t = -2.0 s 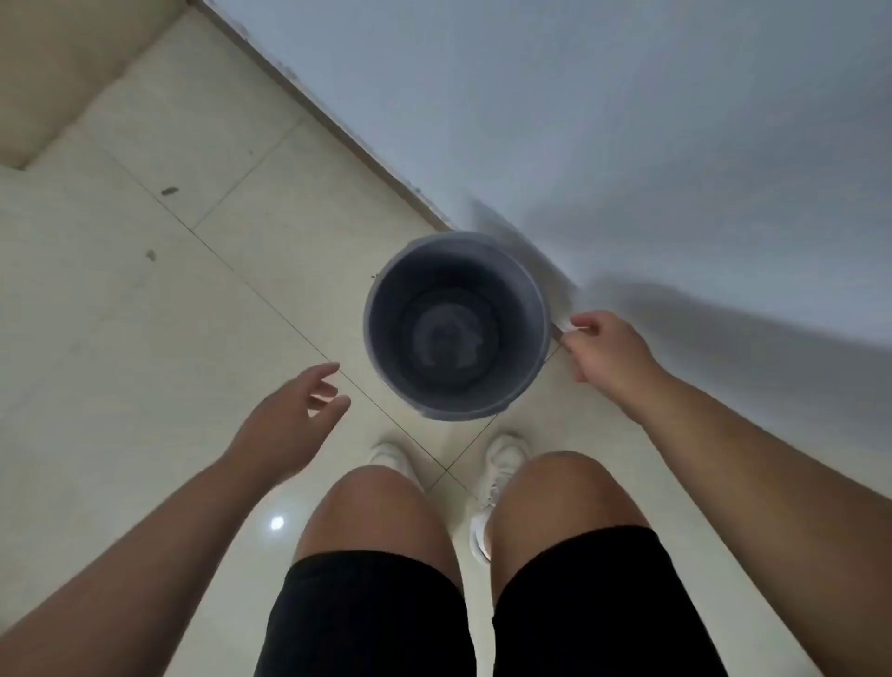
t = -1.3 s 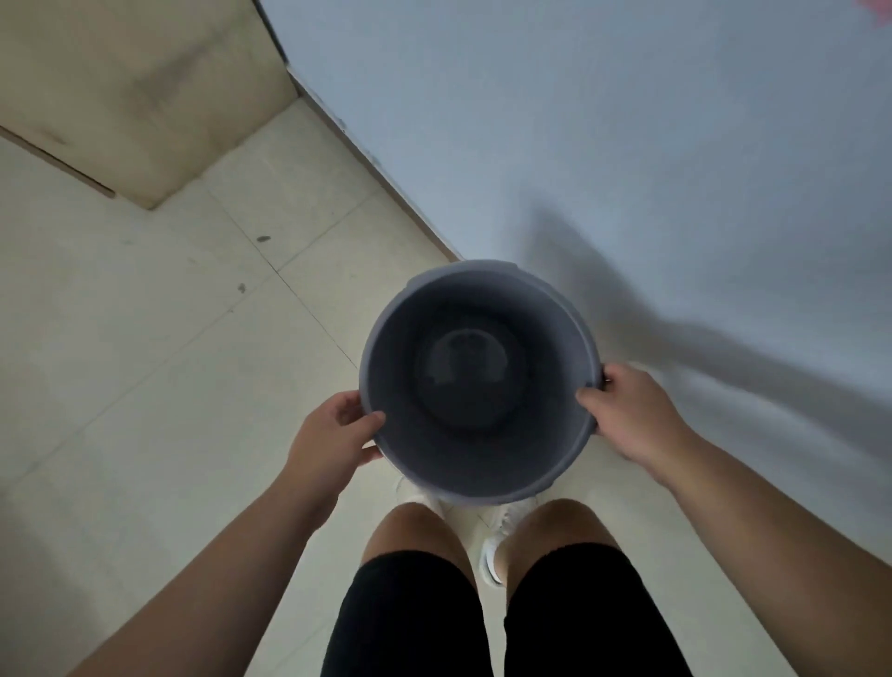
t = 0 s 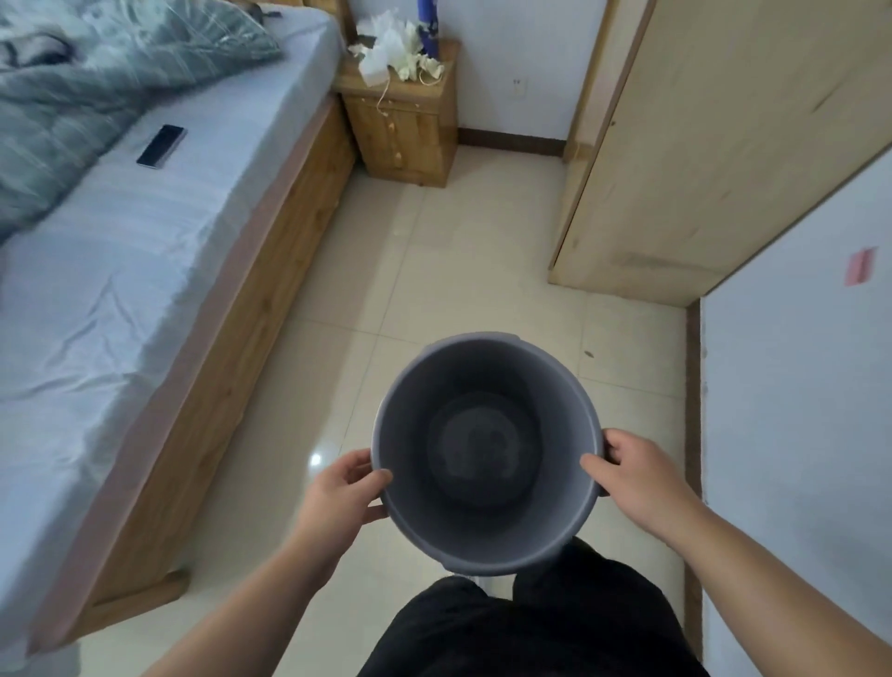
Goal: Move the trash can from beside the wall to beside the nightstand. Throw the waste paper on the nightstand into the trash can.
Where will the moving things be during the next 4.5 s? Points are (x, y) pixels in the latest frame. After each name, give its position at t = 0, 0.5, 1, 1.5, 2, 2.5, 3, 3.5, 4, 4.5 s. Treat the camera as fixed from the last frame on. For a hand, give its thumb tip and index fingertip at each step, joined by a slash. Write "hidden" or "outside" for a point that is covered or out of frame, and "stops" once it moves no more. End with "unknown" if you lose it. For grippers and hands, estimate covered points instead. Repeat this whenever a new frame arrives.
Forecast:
gray plastic trash can: (486, 452) (454, 282) (406, 151) (376, 68) (378, 29) (378, 107) (380, 167) stops
left hand: (383, 477)/(395, 461) (368, 300)/(376, 288) (333, 168)/(339, 158) (313, 71)/(319, 66) (326, 37)/(331, 30) (338, 114)/(341, 110) (349, 178)/(352, 174) (330, 130)/(335, 131) (306, 38)/(309, 53) (338, 30)/(336, 22)
right hand: (586, 461)/(587, 471) (535, 287)/(530, 289) (474, 150)/(469, 150) (436, 75)/(432, 74) (427, 25)/(431, 38) (416, 109)/(418, 110) (410, 165)/(406, 162) (405, 131)/(403, 130) (409, 36)/(413, 17) outside

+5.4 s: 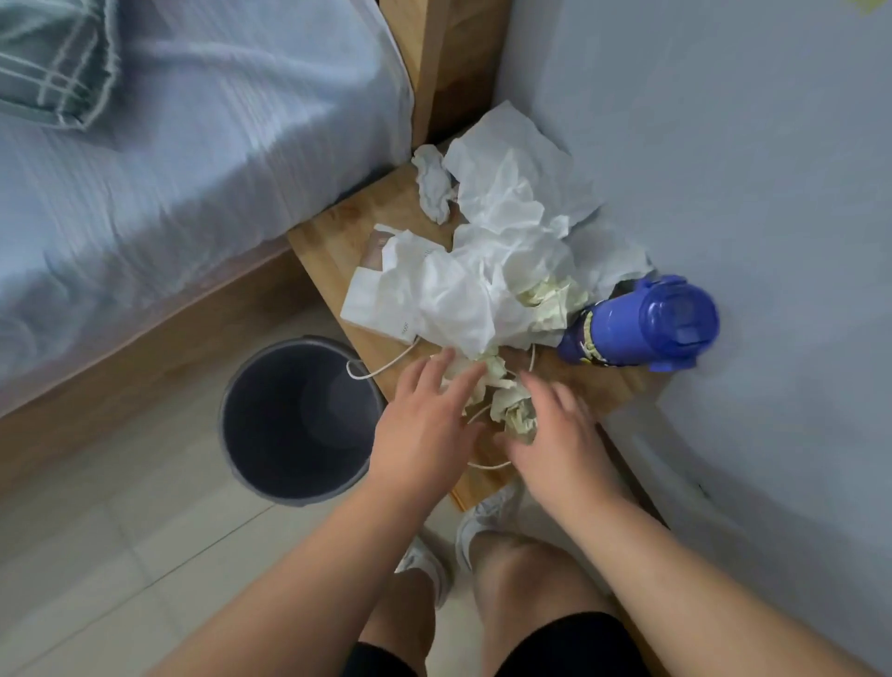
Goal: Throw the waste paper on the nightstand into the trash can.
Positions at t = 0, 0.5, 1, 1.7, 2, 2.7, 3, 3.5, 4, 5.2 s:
crumpled pale yellow paper: (475, 373) (426, 418) (281, 459) (307, 431) (320, 390) stops
crumpled pale yellow paper: (513, 406) (541, 409) (411, 411) (349, 406) (341, 387) stops
large white tissue: (471, 293) (471, 293) (471, 293) (471, 293) (471, 293) (471, 293) (471, 293) (485, 272) (475, 256) (308, 430)
left hand: (481, 418)/(481, 357) (427, 436)/(412, 394) (231, 483)/(203, 471) (278, 460)/(244, 440) (257, 488)/(257, 479) (428, 348)/(411, 310) (470, 341)/(452, 244) (449, 280)/(456, 273) (384, 285)/(400, 250) (221, 482)/(231, 477)
right hand: (499, 440)/(520, 378) (535, 441)/(542, 389) (345, 452)/(356, 387) (319, 438)/(336, 388) (324, 461)/(332, 421) (509, 329)/(522, 284) (508, 242)/(523, 172) (531, 196)/(520, 191) (573, 153)/(557, 156) (326, 427)/(315, 430)

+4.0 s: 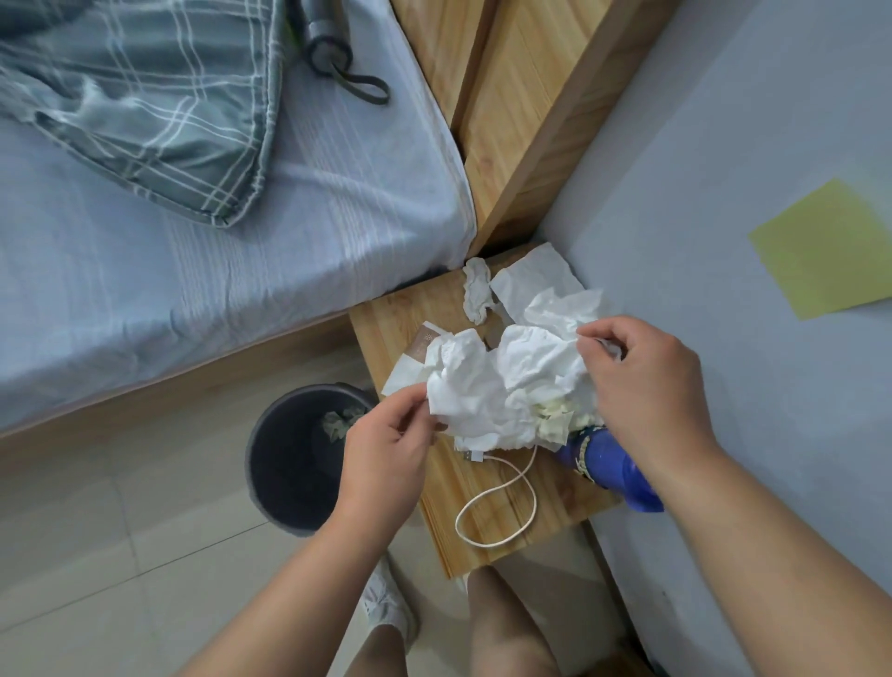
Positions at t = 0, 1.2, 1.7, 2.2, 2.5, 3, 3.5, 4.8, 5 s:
large white tissue: (502, 374) (322, 468) (329, 454) (346, 440) stops
small white tissue: hidden hidden hidden (515, 404) (515, 404) (515, 404) (505, 391) (236, 507) (254, 503)
crumpled pale yellow paper: (556, 417) (556, 417) (556, 417) (556, 417) (556, 417) (556, 417) (546, 414) (378, 445) (379, 442)
left hand: (430, 400)/(450, 384) (244, 506)/(253, 504) (279, 488)/(277, 477) (285, 521)/(295, 519) (434, 477)/(435, 469) (539, 421)/(510, 360) (499, 387)/(497, 356) (207, 519)/(205, 509) (226, 509)/(228, 495)
right hand: (591, 336)/(578, 334) (345, 477)/(335, 478) (332, 464)/(346, 440) (365, 518)/(364, 510) (537, 473)/(537, 466) (591, 359)/(601, 317) (536, 434)/(572, 409) (309, 506)/(334, 475) (323, 491)/(343, 462)

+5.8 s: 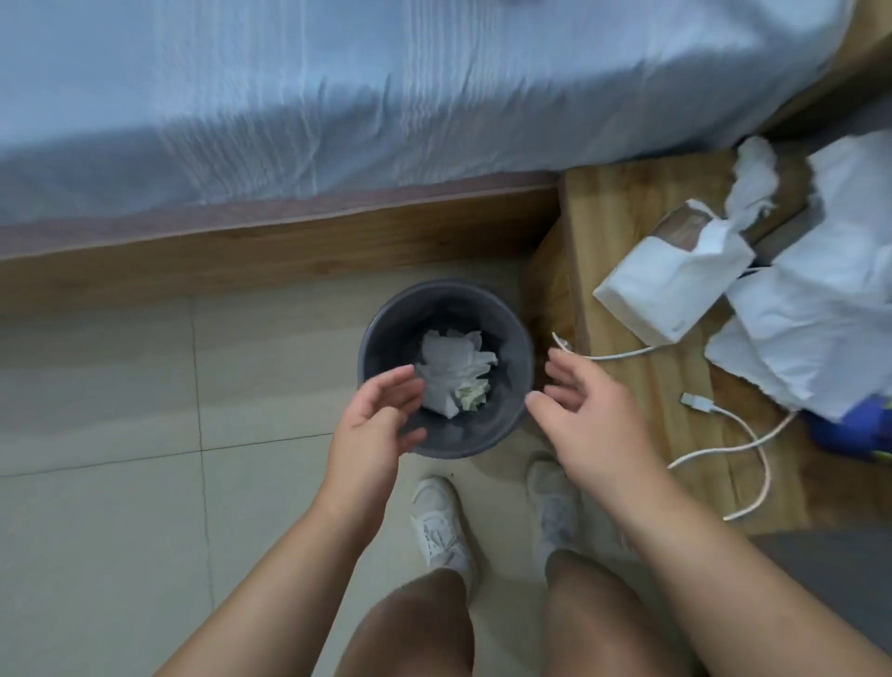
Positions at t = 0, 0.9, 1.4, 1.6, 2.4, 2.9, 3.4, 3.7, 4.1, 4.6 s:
white tissue sheet: (801, 335) (801, 335) (801, 335) (813, 337) outside (767, 255) (400, 357) (394, 372) (428, 368) (456, 350)
white tissue sheet: (850, 202) (850, 202) (850, 202) (861, 204) (889, 218) outside (585, 318) (491, 363) (480, 380) (498, 351)
left hand: (388, 418)/(415, 374) (881, 280)/(889, 239) (801, 335)/(887, 253) (794, 315)/(828, 288) (858, 275)/outside (773, 253)/(792, 219) (372, 387)/(387, 356) (377, 399)/(385, 381) (408, 401)/(392, 381) (450, 378)/(448, 356)
right hand: (527, 393)/(546, 344) outside outside outside/(889, 219) outside outside (585, 315)/(587, 308) (493, 366)/(485, 362) (489, 385)/(486, 359) (555, 384)/(545, 374)

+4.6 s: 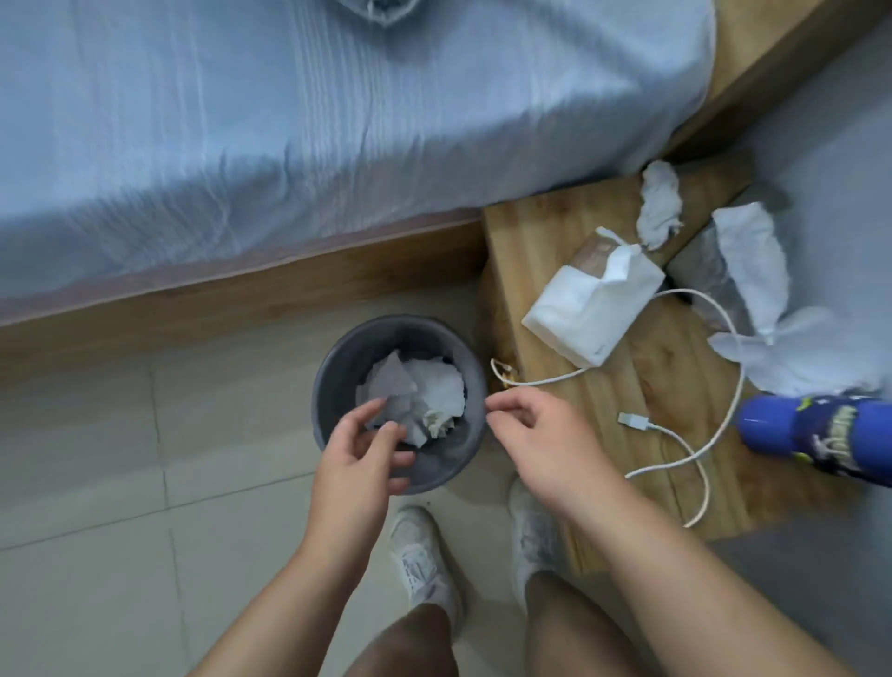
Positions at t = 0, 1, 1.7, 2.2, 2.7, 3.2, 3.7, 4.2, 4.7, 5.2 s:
white tissue with clear plastic bag: (747, 265) (747, 265) (775, 271) (786, 218) (473, 238) (320, 389) (356, 401) (388, 400) hidden hidden
white tissue sheet: (806, 356) (806, 356) (785, 357) (866, 297) (629, 252) (437, 377) (419, 400) (418, 391) hidden hidden
left hand: (390, 419)/(386, 398) (787, 264)/(795, 198) (746, 255)/(767, 228) (736, 211)/(752, 185) (425, 261)/(467, 251) (304, 426)/(325, 448) (368, 418)/(375, 422) (372, 418)/(380, 417) (480, 363)/(500, 377) (579, 254)/(610, 262)
right hand: (491, 416)/(481, 406) (853, 313)/(839, 283) (797, 374)/(795, 356) (888, 257)/outside (688, 233)/(679, 253) (468, 367)/(461, 381) (437, 400)/(446, 382) (445, 404)/(446, 388) (625, 348)/(620, 338) (699, 187)/(696, 178)

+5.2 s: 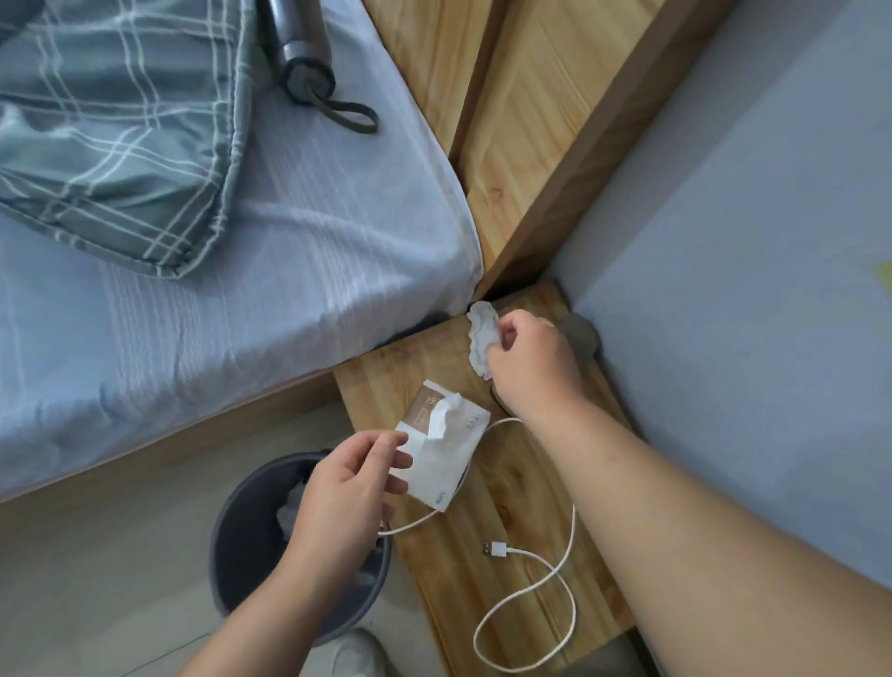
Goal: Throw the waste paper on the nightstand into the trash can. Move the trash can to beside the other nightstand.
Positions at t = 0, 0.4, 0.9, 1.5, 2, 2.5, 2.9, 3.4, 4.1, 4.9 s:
gray plastic trash can: (272, 537) (272, 537) (272, 537) (272, 537) (272, 537) (296, 548) (244, 604) outside hidden hidden
small twisted white tissue wad: (484, 338) (473, 333) (418, 380) (291, 580) hidden hidden hidden hidden hidden hidden
left hand: (387, 432)/(413, 436) (361, 447)/(392, 447) (282, 521)/(310, 520) (190, 618)/(212, 614) (222, 617)/(233, 607) (240, 595)/(219, 569) outside/(177, 642) outside unknown
right hand: (495, 338)/(497, 325) (486, 339)/(483, 324) (433, 371)/(424, 377) (288, 565)/(300, 583) (335, 548)/(351, 528) (371, 545)/(386, 515) (346, 582)/(343, 560) outside unknown

